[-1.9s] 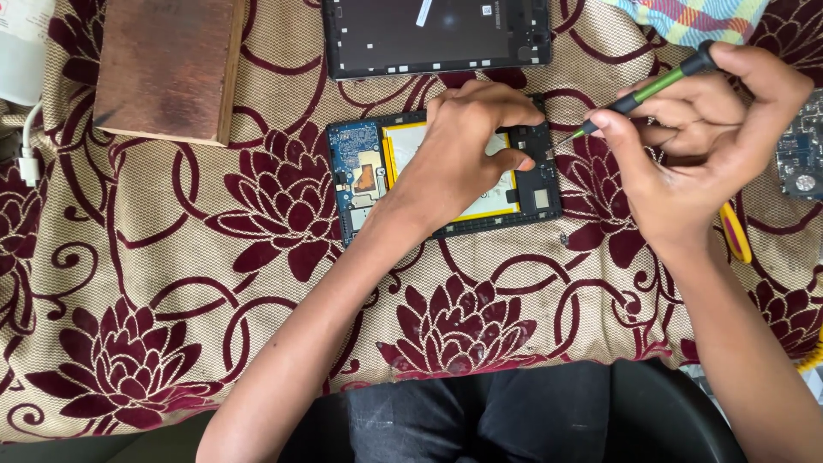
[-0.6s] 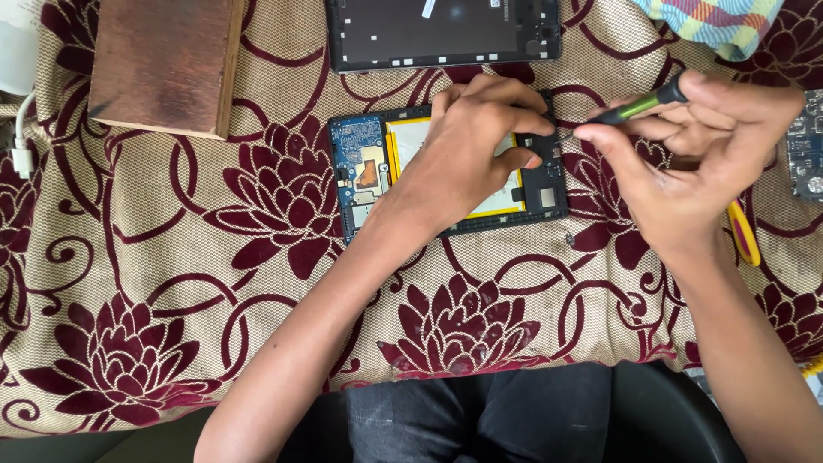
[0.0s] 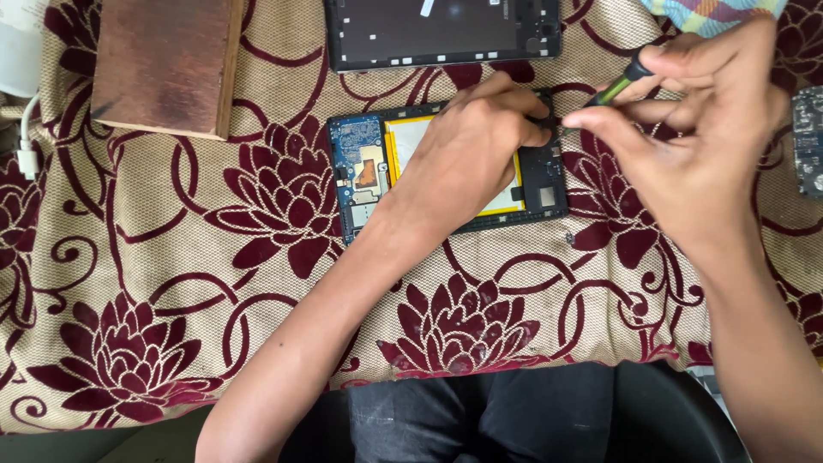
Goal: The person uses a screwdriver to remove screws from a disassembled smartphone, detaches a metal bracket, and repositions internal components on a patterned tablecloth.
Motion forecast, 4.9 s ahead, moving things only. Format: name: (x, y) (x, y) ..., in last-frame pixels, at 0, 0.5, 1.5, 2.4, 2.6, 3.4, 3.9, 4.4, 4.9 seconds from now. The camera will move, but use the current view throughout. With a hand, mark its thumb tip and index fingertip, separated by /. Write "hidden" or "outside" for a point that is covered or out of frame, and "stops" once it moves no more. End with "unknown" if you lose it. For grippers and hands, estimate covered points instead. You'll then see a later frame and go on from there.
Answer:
green and black precision screwdriver: (607, 95) (568, 106) (593, 109) (613, 92) (614, 104) (700, 82) (762, 103) (748, 99) (744, 108)
right hand: (587, 107)/(661, 65) (564, 113)/(607, 84) (583, 110)/(642, 81) (589, 102)/(670, 65) (593, 113)/(682, 72) (667, 85)/(791, 60) (722, 119)/outside (714, 106)/outside (711, 122)/outside

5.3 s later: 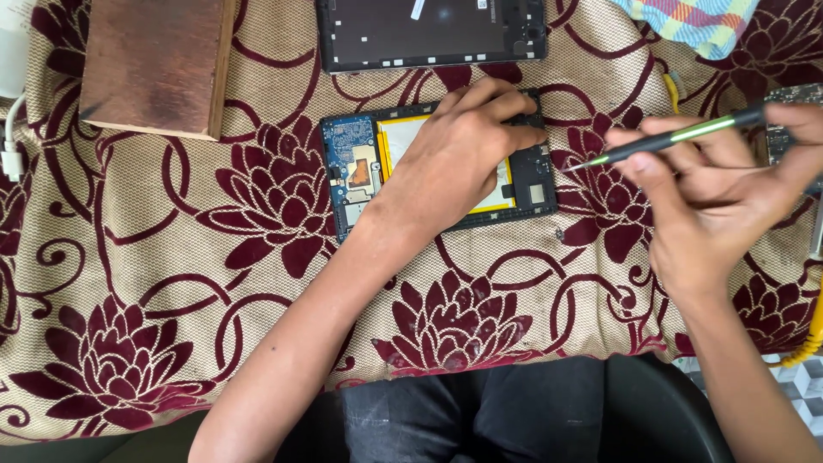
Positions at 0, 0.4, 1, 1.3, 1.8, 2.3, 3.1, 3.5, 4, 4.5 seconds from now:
green and black precision screwdriver: (666, 140) (638, 162) (637, 166) (639, 166) (638, 165) (641, 167) (587, 208) (556, 213) (563, 208) (602, 190)
right hand: (646, 154)/(746, 127) (626, 171)/(707, 126) (626, 172)/(706, 132) (627, 173)/(706, 133) (627, 172)/(704, 133) (631, 185)/(710, 138) (593, 218)/(644, 197) (582, 222)/(584, 217) (568, 233)/(612, 220) (597, 218)/(662, 205)

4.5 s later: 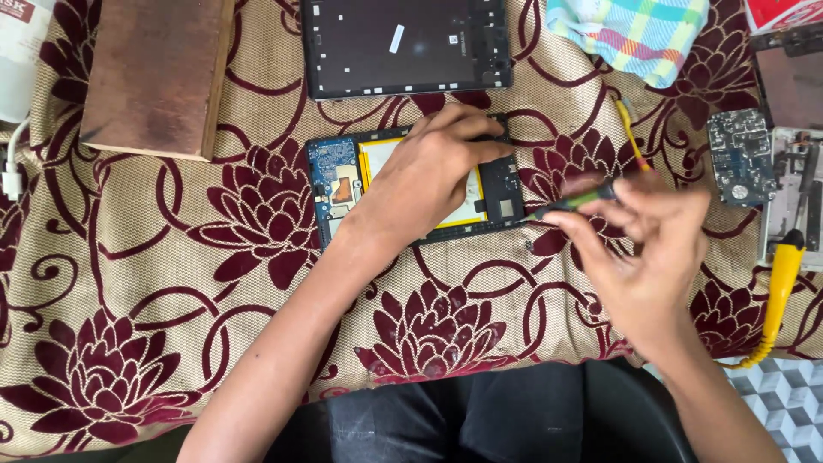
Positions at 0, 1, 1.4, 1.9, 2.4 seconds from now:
green and black precision screwdriver: (571, 203) (554, 220) (567, 215) (547, 224) (712, 148)
left hand: (461, 168)/(509, 149) (443, 156)/(498, 123) (440, 155)/(496, 117) (447, 156)/(507, 86) (440, 158)/(502, 88)
right hand: (569, 229)/(624, 216) (546, 236)/(606, 228) (563, 224)/(625, 204) (531, 228)/(596, 208) (677, 181)/(727, 162)

